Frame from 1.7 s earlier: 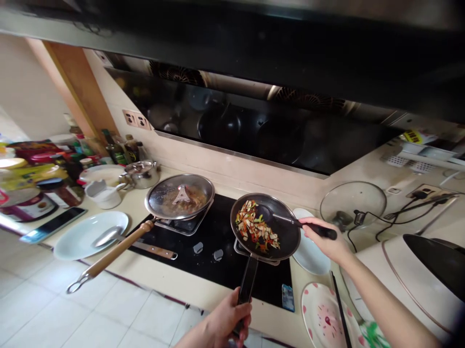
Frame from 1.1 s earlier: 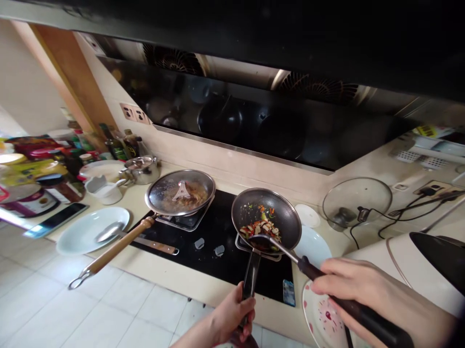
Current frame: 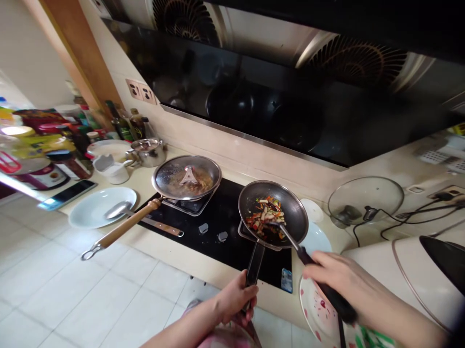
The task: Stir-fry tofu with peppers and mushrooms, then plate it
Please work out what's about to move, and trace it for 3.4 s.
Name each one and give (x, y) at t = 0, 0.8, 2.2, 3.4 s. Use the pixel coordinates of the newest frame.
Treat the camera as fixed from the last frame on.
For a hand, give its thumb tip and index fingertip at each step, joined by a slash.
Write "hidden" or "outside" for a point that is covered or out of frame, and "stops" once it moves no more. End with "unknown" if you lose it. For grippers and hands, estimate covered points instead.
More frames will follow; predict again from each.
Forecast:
black-handled spatula: (299, 250) hidden (307, 205) (314, 242)

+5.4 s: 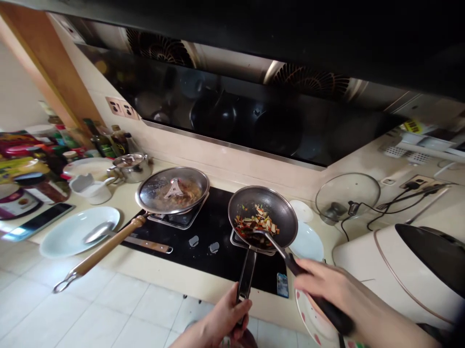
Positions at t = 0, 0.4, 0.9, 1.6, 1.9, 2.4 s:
black-handled spatula: (287, 258) (290, 245) (282, 243) (322, 213) (296, 211) (285, 220)
left hand: (256, 296)/(248, 296) (256, 295)/(248, 297) (253, 294)/(247, 293) (247, 308)/(246, 301) (250, 312)/(247, 305) (246, 312)/(247, 304)
right hand: (315, 286)/(308, 292) (305, 272)/(292, 271) (300, 264)/(287, 267) (323, 206)/(325, 206) (303, 207)/(303, 207) (284, 227)/(278, 228)

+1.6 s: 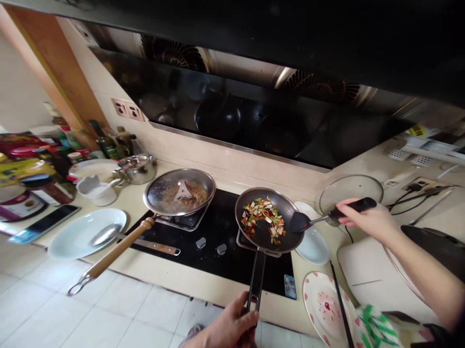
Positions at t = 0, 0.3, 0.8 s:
black-handled spatula: (331, 215) (304, 212) (294, 222)
right hand: (332, 208)/(333, 208) (312, 209)/(311, 209) (294, 228)/(287, 230)

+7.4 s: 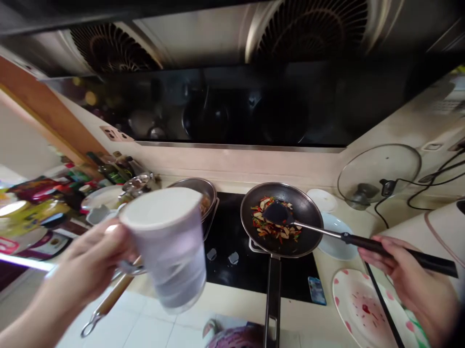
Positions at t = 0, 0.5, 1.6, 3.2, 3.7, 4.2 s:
black-handled spatula: (345, 237) (339, 238) (349, 221) hidden (395, 252) (400, 260)
clear water pitcher with white lid: (171, 249) (254, 243) (249, 215) (271, 251) (244, 271) (253, 265)
left hand: (136, 221)/(141, 230) (248, 209)/(237, 214) (251, 182)/(247, 185) (250, 214)/(240, 215) (243, 225)/(228, 228) (262, 232)/(250, 233)
right hand: (377, 240)/(380, 241) (371, 240)/(362, 237) (367, 236)/(363, 230) unknown

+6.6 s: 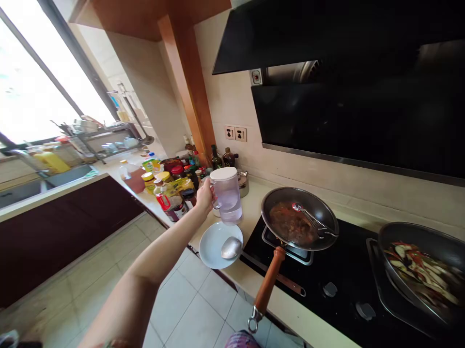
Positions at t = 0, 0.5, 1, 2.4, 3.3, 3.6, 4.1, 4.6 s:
black frying pan with tofu and vegetables: (425, 271) (425, 271) (425, 271) (445, 283) (449, 286) (447, 288) (445, 285) (436, 282)
clear water pitcher with white lid: (227, 196) (236, 197) (245, 198) stops

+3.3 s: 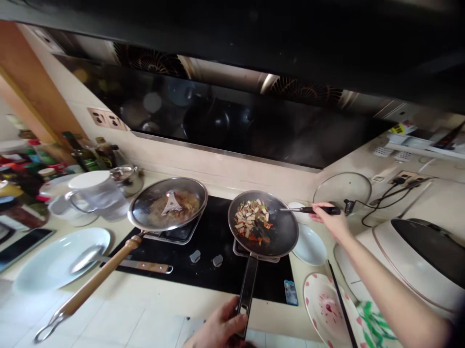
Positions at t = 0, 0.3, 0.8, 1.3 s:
black-handled spatula: (304, 210) (284, 213) (291, 264) (313, 221)
left hand: (249, 313)/(251, 309) (254, 315)/(255, 310) (252, 315)/(251, 315) (251, 308)/(241, 286)
right hand: (313, 204)/(309, 206) (289, 228)/(283, 226) (314, 293)/(300, 300) (319, 209)/(318, 211)

